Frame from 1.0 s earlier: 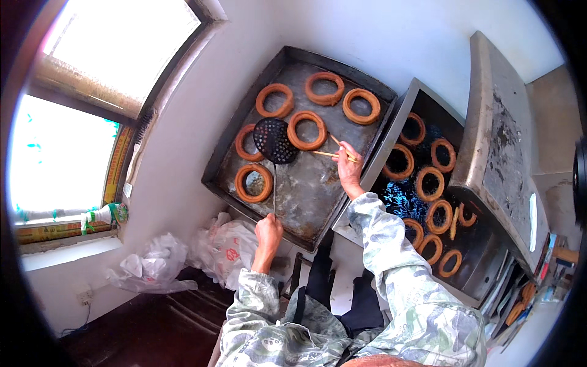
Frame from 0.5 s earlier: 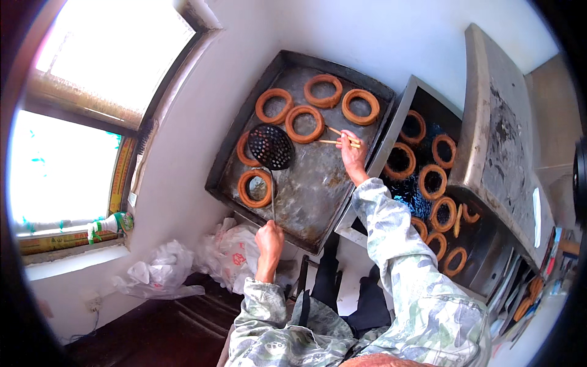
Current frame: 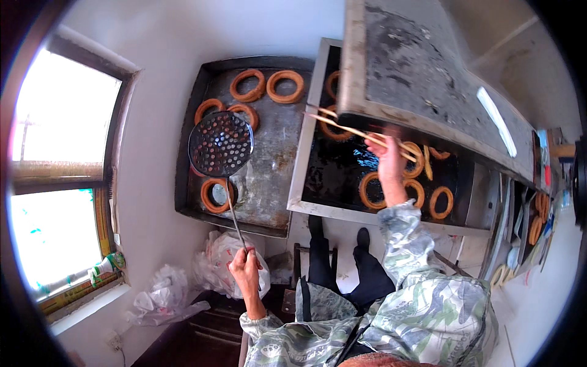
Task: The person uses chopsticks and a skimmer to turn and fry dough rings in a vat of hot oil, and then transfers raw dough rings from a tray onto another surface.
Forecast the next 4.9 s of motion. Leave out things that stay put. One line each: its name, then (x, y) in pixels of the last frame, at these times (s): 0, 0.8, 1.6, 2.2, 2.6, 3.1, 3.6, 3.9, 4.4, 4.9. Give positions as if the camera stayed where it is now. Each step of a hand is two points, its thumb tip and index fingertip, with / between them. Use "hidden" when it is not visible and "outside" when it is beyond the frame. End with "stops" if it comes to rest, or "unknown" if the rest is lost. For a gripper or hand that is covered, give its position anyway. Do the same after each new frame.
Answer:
black perforated skimmer: (221, 146) (312, 146) (332, 145) (352, 145) (349, 143) (354, 149) (359, 161) (364, 168) (358, 167) (370, 158)
pair of wooden chopsticks: (360, 130) (370, 139) (400, 165) (414, 152) (403, 151) (424, 164) (433, 190) (421, 194) (406, 189) (423, 182)
fried dough ring: (337, 124) (347, 139) (361, 162) (361, 162) (361, 162) (361, 162) (361, 162) (359, 167) (345, 164) (346, 174)
fried dough ring: (374, 190) (374, 190) (374, 190) (374, 190) (374, 190) (374, 190) (374, 190) (374, 190) (374, 190) (383, 171)
left hand: (252, 251)/(255, 251) (313, 260)/(312, 258) (325, 253)/(323, 255) (329, 229)/(326, 232) (326, 227)/(322, 230) (330, 232)/(326, 235) (329, 246)/(325, 250) (325, 245)/(320, 247) (318, 236)/(313, 235) (327, 238)/(324, 238)
right hand: (389, 135)/(377, 134) (374, 131)/(371, 131) (412, 162)/(405, 161) (421, 149)/(417, 148) (408, 146)/(404, 144) (436, 165)/(431, 162) (444, 186)/(436, 185) (427, 189)/(423, 189) (422, 188)/(414, 187) (440, 182)/(433, 181)

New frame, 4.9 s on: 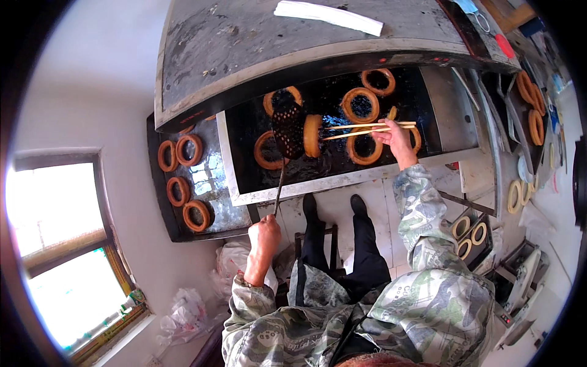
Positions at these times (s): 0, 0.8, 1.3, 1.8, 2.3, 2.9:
black perforated skimmer: (288, 130) (301, 126) (320, 136) (324, 135) (332, 138) (316, 118)
pair of wooden chopsticks: (369, 128) (386, 132) (392, 143) (399, 142) (413, 131) (380, 120)
fried dough ring: (313, 136) (323, 132) (306, 132) (299, 128) stops
fried dough ring: (364, 146) (364, 146) (364, 146) (347, 141) (350, 145) (342, 148)
left hand: (274, 223)/(271, 224) (280, 219)/(279, 221) (290, 205)/(288, 204) (286, 223)/(285, 223) (295, 215)/(292, 215) (288, 189)/(285, 191)
right hand: (388, 120)/(380, 122) (396, 124)/(390, 126) (401, 136)/(396, 136) (415, 137)/(408, 137) (424, 127)/(418, 126) (388, 117)/(384, 118)

